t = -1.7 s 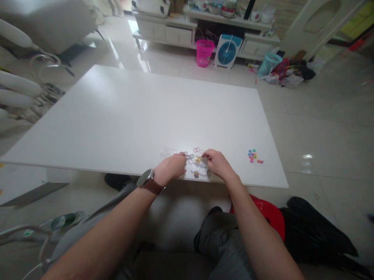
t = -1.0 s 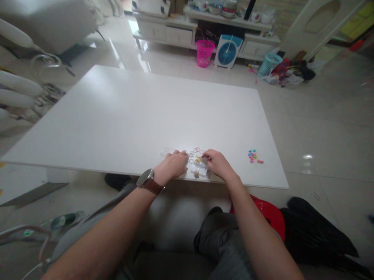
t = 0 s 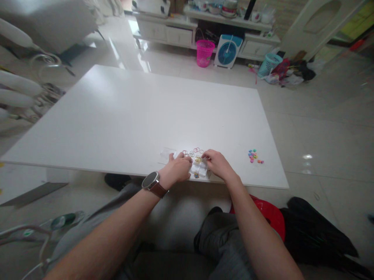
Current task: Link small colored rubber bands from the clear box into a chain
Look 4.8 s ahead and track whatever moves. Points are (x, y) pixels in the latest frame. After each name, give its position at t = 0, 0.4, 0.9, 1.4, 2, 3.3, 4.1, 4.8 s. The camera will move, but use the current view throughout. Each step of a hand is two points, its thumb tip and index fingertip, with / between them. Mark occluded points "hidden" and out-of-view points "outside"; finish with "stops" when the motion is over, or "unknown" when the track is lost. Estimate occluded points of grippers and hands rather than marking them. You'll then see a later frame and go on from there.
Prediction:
left hand: (188, 174)/(192, 171) (183, 164)/(189, 164) (178, 157)/(184, 158) (180, 160)/(184, 164) (189, 155)/(191, 156) (192, 152)/(196, 155) (197, 156)/(199, 157) (195, 155)/(198, 155)
right hand: (209, 160)/(201, 160) (209, 159)/(202, 160) (206, 158)/(202, 159) (205, 158)/(201, 160) (201, 157)/(199, 156) (206, 161)/(205, 164) (198, 157)/(198, 157) (207, 161)/(203, 165)

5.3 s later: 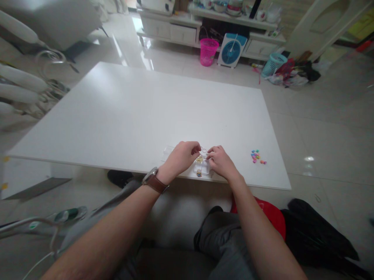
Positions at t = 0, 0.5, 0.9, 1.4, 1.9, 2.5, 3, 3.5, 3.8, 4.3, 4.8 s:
right hand: (211, 159)/(206, 162) (210, 157)/(205, 157) (203, 156)/(203, 155) (207, 158)/(206, 160) (206, 160)/(206, 163) (211, 157)/(209, 159) (206, 153)/(204, 153) (200, 156)/(199, 156) (200, 156)/(199, 156) (201, 154)/(199, 156) (209, 148)/(206, 148)

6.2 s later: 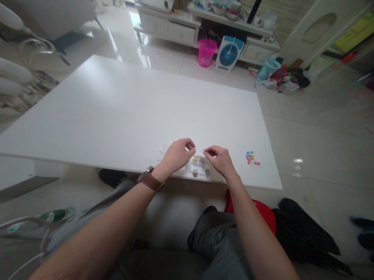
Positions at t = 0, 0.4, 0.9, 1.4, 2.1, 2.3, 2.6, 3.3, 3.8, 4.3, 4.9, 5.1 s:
pink rubber bands: (195, 149) (195, 149) (195, 150) (199, 153) (203, 151) (201, 153) (200, 154) (203, 161) stops
left hand: (194, 149)/(195, 151) (193, 150)/(196, 151) (194, 150)/(196, 151) (197, 152)/(199, 151) (198, 151)/(199, 155) (198, 151)/(199, 156) (198, 153)/(198, 156) (195, 154)/(197, 152) (193, 153)/(195, 154) (177, 157)/(181, 159) (173, 161)/(179, 159) (174, 161)/(180, 160)

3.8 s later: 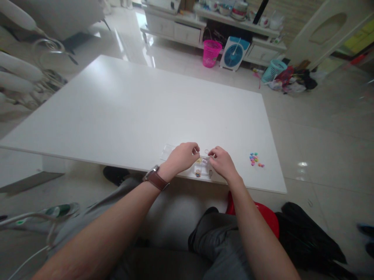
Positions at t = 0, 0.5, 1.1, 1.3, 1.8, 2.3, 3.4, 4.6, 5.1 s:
left hand: (197, 153)/(199, 154) (180, 157)/(184, 158) (176, 160)/(182, 159) (177, 161)/(184, 159) (187, 158)/(190, 157) (179, 162)/(181, 165) (190, 159)/(189, 161) (187, 158)/(185, 160) (183, 159)/(179, 162)

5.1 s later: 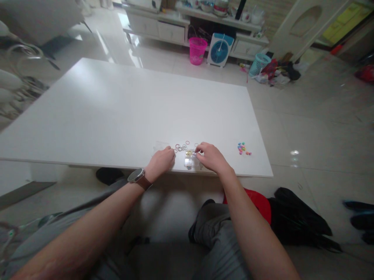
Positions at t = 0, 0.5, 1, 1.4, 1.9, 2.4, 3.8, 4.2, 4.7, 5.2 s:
green rubber bands: (175, 155) (186, 154) (189, 148) (192, 149) (187, 161) stops
left hand: (175, 155)/(172, 159) (183, 156)/(180, 162) (191, 148)/(186, 154) (191, 147)/(188, 153) (173, 148)/(173, 150) (172, 151)/(172, 151) (178, 153)/(179, 154) (178, 155)/(178, 155) (178, 149)/(178, 149) (183, 144)/(182, 145)
right hand: (198, 154)/(195, 155) (194, 152)/(191, 153) (187, 148)/(189, 148) (192, 150)/(192, 149) (192, 162)/(188, 162) (189, 152)/(189, 152) (189, 148)/(189, 150) (189, 148)/(189, 147) (187, 146)/(186, 148) (179, 144)/(183, 144)

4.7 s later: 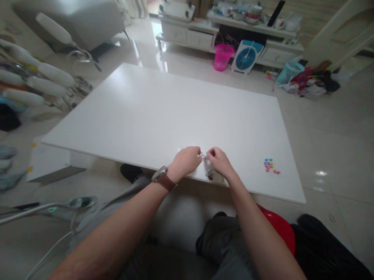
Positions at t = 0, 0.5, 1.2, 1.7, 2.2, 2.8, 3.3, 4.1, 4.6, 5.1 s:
dark blue rubber bands: (203, 155) (207, 151) (208, 150) (211, 167) (209, 170) stops
left hand: (201, 156)/(200, 156) (207, 153)/(206, 153) (207, 150)/(211, 156) (200, 150)/(203, 148) (195, 154)/(197, 155) (195, 154)/(196, 157) (198, 157)/(198, 161) (197, 156)/(198, 158) (197, 155)/(197, 157) (194, 155)/(193, 157)
right hand: (208, 154)/(208, 156) (205, 152)/(207, 152) (207, 149)/(209, 149) (213, 165)/(212, 166) (211, 165)/(209, 167) (215, 161)/(213, 163) stops

